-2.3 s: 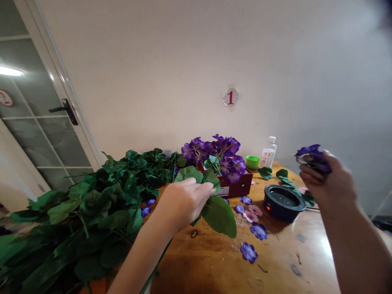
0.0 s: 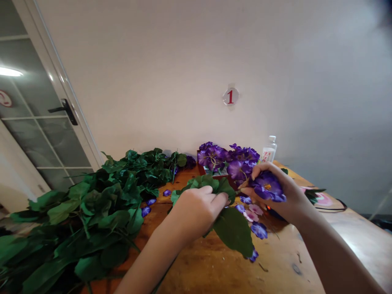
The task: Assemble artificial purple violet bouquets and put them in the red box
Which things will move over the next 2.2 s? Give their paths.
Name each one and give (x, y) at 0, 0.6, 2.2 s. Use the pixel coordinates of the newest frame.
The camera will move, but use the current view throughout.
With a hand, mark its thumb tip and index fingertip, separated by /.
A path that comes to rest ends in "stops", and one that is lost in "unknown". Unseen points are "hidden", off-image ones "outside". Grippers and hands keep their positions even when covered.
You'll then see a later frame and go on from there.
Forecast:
purple violet flower head: (266, 186) (257, 188) hidden
left hand: (223, 202)/(220, 201) (218, 199)/(225, 193) unknown
right hand: (247, 195)/(255, 179) (243, 194)/(248, 181) (239, 182)/(241, 180)

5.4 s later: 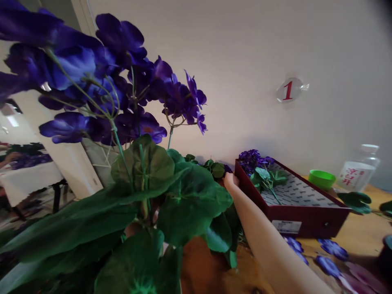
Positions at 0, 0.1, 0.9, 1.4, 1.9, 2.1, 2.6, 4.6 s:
purple violet bouquet with green leaves: hidden hidden (268, 189) (287, 213) (357, 267) (371, 283) outside (266, 183)

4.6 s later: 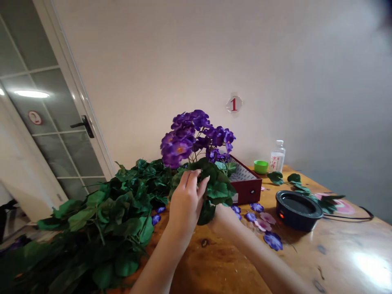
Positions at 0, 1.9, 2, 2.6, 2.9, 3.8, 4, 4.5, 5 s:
purple violet bouquet with green leaves: (201, 165) (217, 177) (216, 176) (221, 203) (220, 216) (218, 214) (218, 214) (216, 210) (215, 213)
purple violet flower head: hidden (300, 184) (300, 181) (301, 162) (238, 182) (239, 182) (240, 182) (238, 185) (238, 189)
left hand: (206, 178)/(202, 172) (212, 184)/(211, 187) (211, 183)/(210, 187) (216, 196)/(213, 199) (217, 201)/(215, 202) (214, 198)/(211, 200) (214, 198)/(212, 200) (213, 195)/(210, 197) (214, 199)/(210, 203)
right hand: (206, 216)/(202, 210) (290, 183)/(296, 186) unknown

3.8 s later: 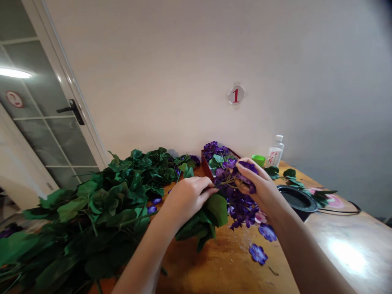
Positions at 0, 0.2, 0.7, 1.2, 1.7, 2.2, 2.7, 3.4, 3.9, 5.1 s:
purple violet bouquet with green leaves: (219, 207) (219, 207) (217, 204) (216, 207) (219, 210) (218, 202) (216, 185) (196, 138) (224, 157) (228, 157)
purple violet flower head: (243, 176) (243, 175) (241, 178) (240, 183) (242, 185) (236, 181) hidden hidden hidden hidden
green leafy stem: hidden hidden hidden hidden hidden hidden hidden (174, 202) (174, 202) (188, 193)
left hand: (214, 191)/(211, 193) (215, 191)/(212, 193) (213, 188)/(210, 190) (214, 192)/(210, 196) (217, 198)/(213, 201) (213, 191)/(209, 199) (199, 174)/(200, 175) (168, 155)/(171, 156) (145, 151)/(159, 164) (202, 219)/(207, 217)
right hand: (237, 165)/(238, 165) (237, 165)/(237, 165) (229, 180)/(232, 171) (230, 193)/(231, 179) (231, 195)/(232, 182) (223, 184)/(229, 178) (259, 161)/(263, 150) (188, 189)/(190, 198) (230, 153)/(231, 153) (240, 186)/(233, 181)

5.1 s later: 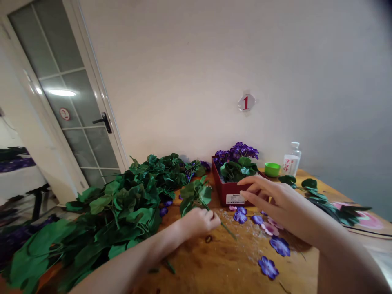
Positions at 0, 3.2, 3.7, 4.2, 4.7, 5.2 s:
purple violet flower head: hidden hidden hidden hidden (195, 189) (209, 174)
green leafy stem: (197, 198) hidden hidden (201, 247) stops
bunch of loose purple flower heads: (205, 167) (205, 167) (206, 172) (197, 188) (191, 204) (191, 204)
left hand: (209, 224)/(215, 222) (201, 163)/(197, 157) (208, 174)/(206, 171) (199, 181)/(198, 181) (200, 197)/(197, 192) (202, 174)/(203, 174)

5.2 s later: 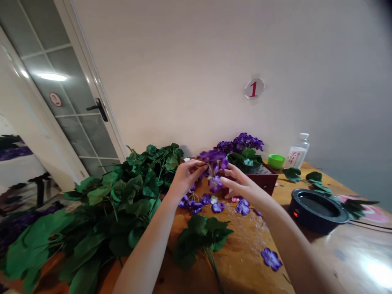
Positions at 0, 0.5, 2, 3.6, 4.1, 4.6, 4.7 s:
purple violet flower head: (213, 166) (225, 167) hidden (313, 189) (321, 185) (336, 173) (321, 163)
green leafy stem: (203, 237) (203, 237) (203, 237) (222, 204) (220, 206) stops
left hand: (206, 166)/(207, 166) (212, 171)/(211, 165) (242, 197)/(232, 224) (218, 173)/(216, 180) (223, 178)/(221, 186) (222, 181)/(223, 188) (222, 178)/(219, 188)
right hand: (222, 176)/(221, 162) (230, 166)/(230, 166) unknown

